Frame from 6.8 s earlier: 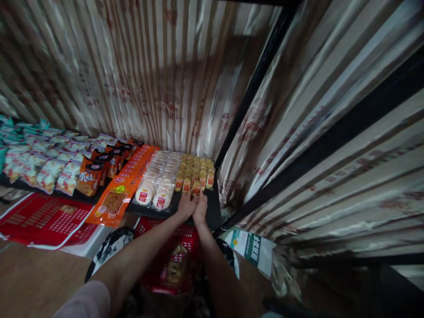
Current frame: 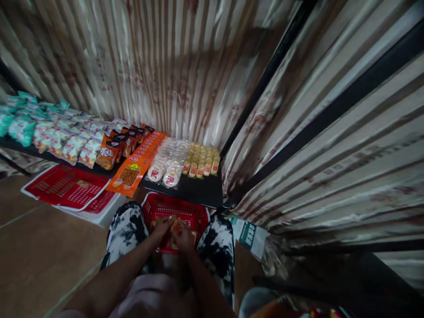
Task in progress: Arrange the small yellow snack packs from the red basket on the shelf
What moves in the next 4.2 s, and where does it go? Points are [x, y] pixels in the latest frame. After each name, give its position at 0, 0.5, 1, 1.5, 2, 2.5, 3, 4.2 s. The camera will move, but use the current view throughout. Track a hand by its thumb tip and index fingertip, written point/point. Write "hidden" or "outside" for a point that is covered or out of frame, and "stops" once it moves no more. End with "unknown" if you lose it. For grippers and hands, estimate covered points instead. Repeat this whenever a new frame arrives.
small yellow snack pack: [176, 226] [186, 206] [197, 192] [207, 182] [209, 176] [208, 174] stops
left hand: [174, 219]/[172, 224] [181, 206]/[183, 204] [191, 194]/[193, 189] [204, 189]/[206, 184] [207, 183]/[209, 180] stops
right hand: [175, 229]/[175, 223] [184, 212]/[186, 208] [196, 196]/[199, 193] [206, 187]/[208, 184] [210, 183]/[211, 180] [210, 180]/[210, 177] unknown

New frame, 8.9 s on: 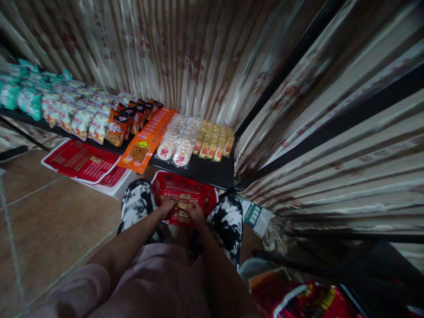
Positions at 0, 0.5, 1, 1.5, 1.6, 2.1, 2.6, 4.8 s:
small yellow snack pack: [184, 204] [184, 204] [186, 205] [192, 196] [194, 190] [198, 171] [198, 160] [197, 152]
left hand: [178, 203]/[178, 200] [180, 200]/[182, 202] [182, 199]/[181, 205] [191, 199]/[190, 199] [192, 194]/[191, 194] [195, 178]/[196, 173] [197, 173]/[200, 165] [203, 165]/[202, 157]
right hand: [185, 207]/[185, 200] [190, 201]/[189, 200] [191, 194]/[188, 200] [191, 189]/[192, 188] [193, 187]/[196, 181] [198, 177]/[198, 171] [199, 165]/[199, 160] [203, 159]/[199, 158]

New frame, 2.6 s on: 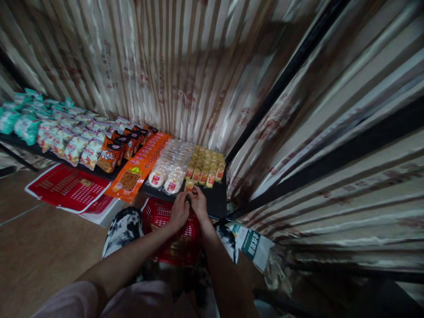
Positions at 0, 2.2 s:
left hand: [186, 203]/[190, 193] [193, 193]/[193, 184]

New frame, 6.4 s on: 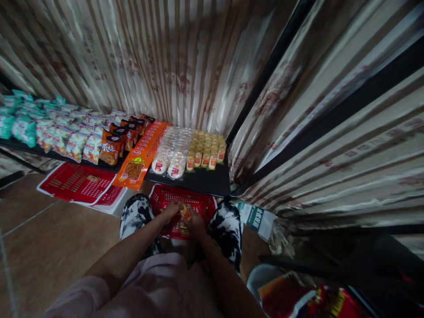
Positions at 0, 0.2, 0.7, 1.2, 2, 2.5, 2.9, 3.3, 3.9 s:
small yellow snack pack: [185, 213] [186, 213] [190, 206] [196, 193] [199, 176] [199, 167] stops
left hand: [182, 208]/[183, 207] [183, 208]/[186, 206] [187, 203]/[190, 200] [187, 195]/[190, 189] [193, 192]/[196, 180] [195, 189]/[200, 175] [195, 187]/[200, 173] stops
right hand: [184, 217]/[186, 210] [186, 216]/[185, 213] [188, 210]/[188, 207] [195, 197]/[195, 194] [199, 179]/[199, 177] [201, 173]/[200, 170] [201, 170]/[201, 166] [201, 170]/[203, 167] [201, 171]/[202, 170]

